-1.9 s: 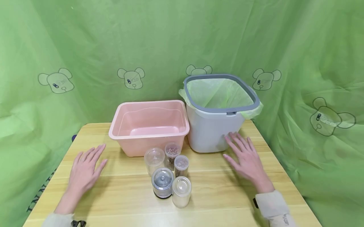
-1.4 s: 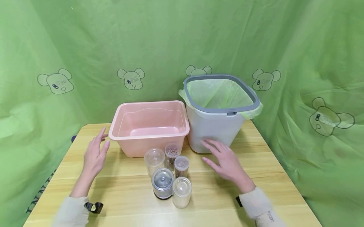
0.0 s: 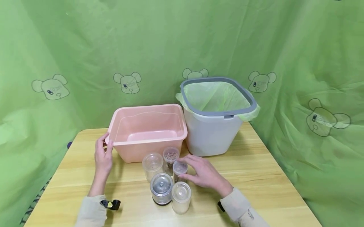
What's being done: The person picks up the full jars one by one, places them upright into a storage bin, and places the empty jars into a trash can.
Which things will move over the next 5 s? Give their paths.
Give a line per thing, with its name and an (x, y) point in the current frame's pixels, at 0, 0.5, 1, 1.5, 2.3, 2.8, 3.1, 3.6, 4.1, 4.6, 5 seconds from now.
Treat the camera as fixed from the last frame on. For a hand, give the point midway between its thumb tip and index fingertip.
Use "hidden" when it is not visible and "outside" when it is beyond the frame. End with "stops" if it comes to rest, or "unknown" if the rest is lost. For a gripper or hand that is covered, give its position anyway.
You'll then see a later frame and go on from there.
slim clear jar with dark filling: (180, 171) (180, 171) (184, 160) (175, 140) (160, 117) (162, 120) (164, 122) (164, 126) (163, 128) (163, 130) (163, 131)
right hand: (187, 167) (187, 167) (192, 154) (184, 132) (168, 110) (170, 112) (172, 115) (171, 118) (171, 121) (171, 126) (172, 128)

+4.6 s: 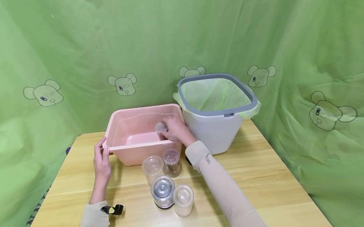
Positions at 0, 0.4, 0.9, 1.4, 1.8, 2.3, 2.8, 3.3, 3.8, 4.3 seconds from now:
right hand: (170, 127) (171, 129) (169, 133) (170, 134) (171, 134) (170, 129) (171, 131) (179, 152) (178, 157) (178, 158)

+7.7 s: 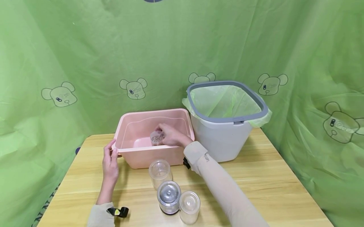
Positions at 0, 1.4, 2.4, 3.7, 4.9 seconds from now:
left hand: (126, 144) (126, 144) (125, 144) (124, 143) (168, 172)
right hand: (166, 137) (167, 139) (165, 135) (186, 148) (274, 100)

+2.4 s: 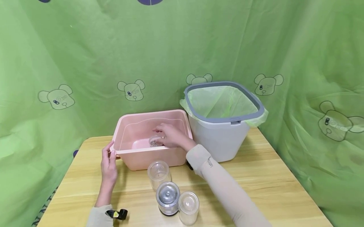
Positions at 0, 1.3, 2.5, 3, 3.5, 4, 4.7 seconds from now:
wide empty clear jar: (159, 175) (159, 175) (159, 175) (160, 173) (160, 173) (155, 174) (153, 170)
gray trash can with green liner: (222, 124) (222, 124) (222, 124) (221, 124) (224, 128) (227, 132) (226, 132)
left hand: (124, 145) (122, 144) (166, 173) (168, 174) (169, 174) (164, 173) (161, 171)
right hand: (164, 136) (184, 148) (270, 100) (265, 102) (269, 105) (272, 109) (272, 109)

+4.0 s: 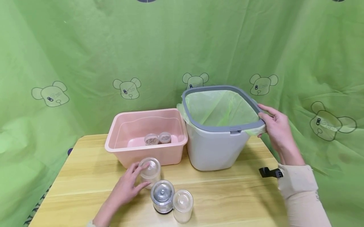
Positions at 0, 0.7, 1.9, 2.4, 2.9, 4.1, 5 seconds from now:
wide empty clear jar: (151, 172) (148, 169) (155, 134) (169, 104) (194, 94) (206, 110) hidden
left hand: (159, 171) (157, 169) (160, 134) (171, 103) (198, 92) (212, 110) (209, 113)

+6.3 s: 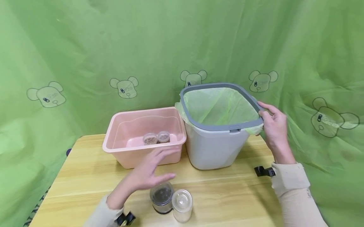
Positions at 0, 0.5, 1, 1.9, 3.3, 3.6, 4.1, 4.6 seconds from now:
empty clear jar with black lid: (162, 197) (162, 197) (162, 196) (165, 156) (201, 105) (203, 109) (203, 113) (202, 114)
left hand: (187, 161) (175, 192) (177, 194) (178, 154) (209, 99) (213, 104) (218, 110) (218, 112)

